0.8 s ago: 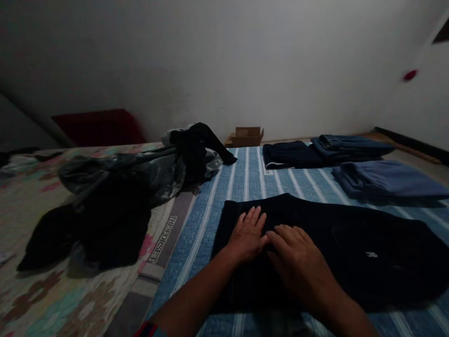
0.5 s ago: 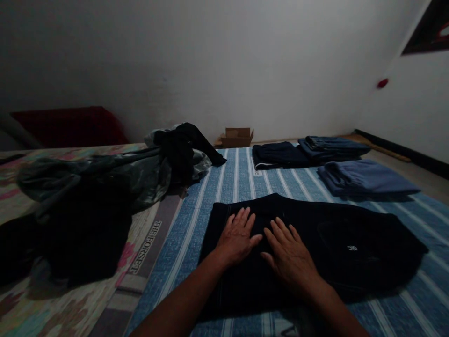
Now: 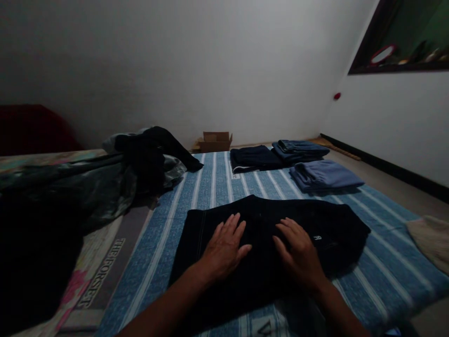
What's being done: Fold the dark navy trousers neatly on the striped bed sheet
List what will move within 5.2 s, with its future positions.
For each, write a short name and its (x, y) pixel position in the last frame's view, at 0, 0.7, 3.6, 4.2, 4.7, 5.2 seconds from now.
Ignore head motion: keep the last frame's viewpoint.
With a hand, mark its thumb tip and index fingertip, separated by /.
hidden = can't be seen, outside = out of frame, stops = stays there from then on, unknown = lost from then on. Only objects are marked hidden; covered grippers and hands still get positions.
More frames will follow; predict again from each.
dark navy trousers: (270, 253) (268, 245) (238, 261) (239, 263) (237, 262) (235, 258)
left hand: (249, 246)/(246, 224) (270, 247)/(265, 222) unknown
right hand: (277, 238)/(275, 227) (350, 225)/(378, 224) (207, 268)/(201, 260) (204, 275)/(200, 272) (207, 276)/(200, 274) (234, 287)/(224, 274)

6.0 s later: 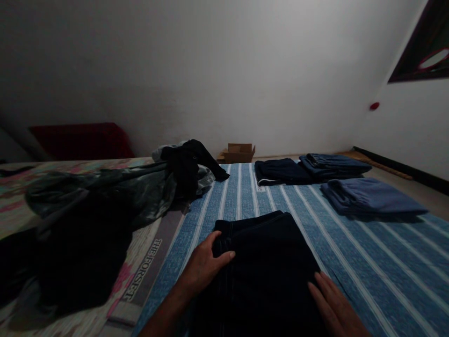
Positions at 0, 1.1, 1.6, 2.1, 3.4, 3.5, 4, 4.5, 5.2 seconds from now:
dark navy trousers: (261, 273) (263, 278) (266, 275) (266, 271) (269, 265) (267, 265) (267, 264) (264, 263) (264, 269)
left hand: (233, 251)/(223, 232) (233, 255)/(226, 237) (266, 272)/(272, 255) (262, 285)/(267, 265) (284, 221)/(283, 215) (282, 222)/(283, 217) (277, 225)/(284, 220) (274, 220)/(280, 217) (263, 228)/(256, 231)
right hand: (321, 316)/(308, 287) (344, 324)/(317, 293) (300, 307)/(282, 289) (268, 319)/(264, 279) (260, 319)/(254, 276) (260, 320)/(254, 276) (258, 317)/(253, 275) (259, 315)/(253, 274) (263, 322)/(256, 280)

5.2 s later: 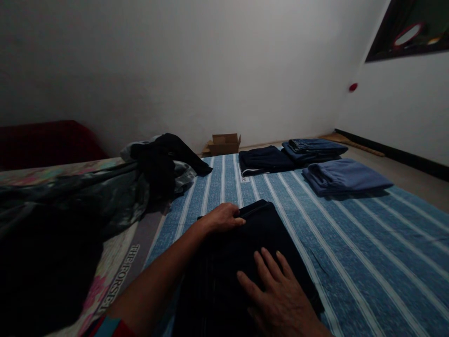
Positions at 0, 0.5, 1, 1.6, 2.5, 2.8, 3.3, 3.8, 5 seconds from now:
left hand: (244, 222)/(238, 225) (238, 225)/(240, 224) (242, 216)/(244, 217) (238, 216)/(243, 208) (258, 222)/(261, 222) (261, 228)/(265, 218) (263, 237)/(263, 217) unknown
right hand: (244, 313)/(237, 274) (246, 310)/(239, 273) (248, 307)/(239, 272) (251, 305)/(243, 268) (251, 302)/(243, 268) (251, 302)/(241, 268) (249, 304)/(239, 269) (247, 306)/(238, 269) (246, 308)/(237, 270)

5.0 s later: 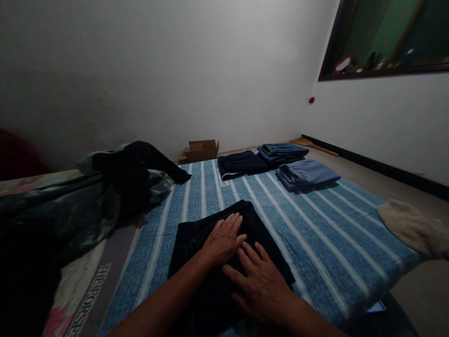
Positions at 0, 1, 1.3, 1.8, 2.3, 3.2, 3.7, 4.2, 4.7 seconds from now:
dark navy trousers: (227, 260) (226, 260) (224, 260) (225, 260) (226, 257) (218, 256) (221, 257) stops
right hand: (231, 300)/(221, 268) (231, 301)/(222, 268) (232, 298)/(224, 265) (231, 296)/(224, 267) (231, 296)/(226, 267) (219, 230)/(225, 214) (224, 234)/(231, 228) (225, 235)/(230, 225) (227, 239)/(229, 223)

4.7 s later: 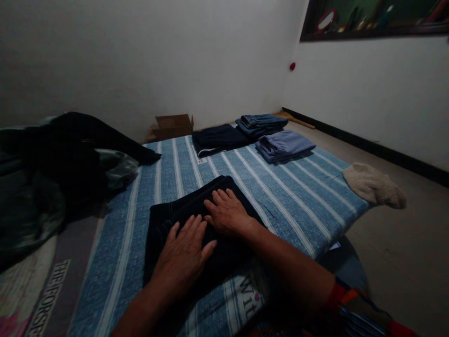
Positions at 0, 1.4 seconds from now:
right hand: (204, 217)/(206, 202) (199, 234)/(206, 214)

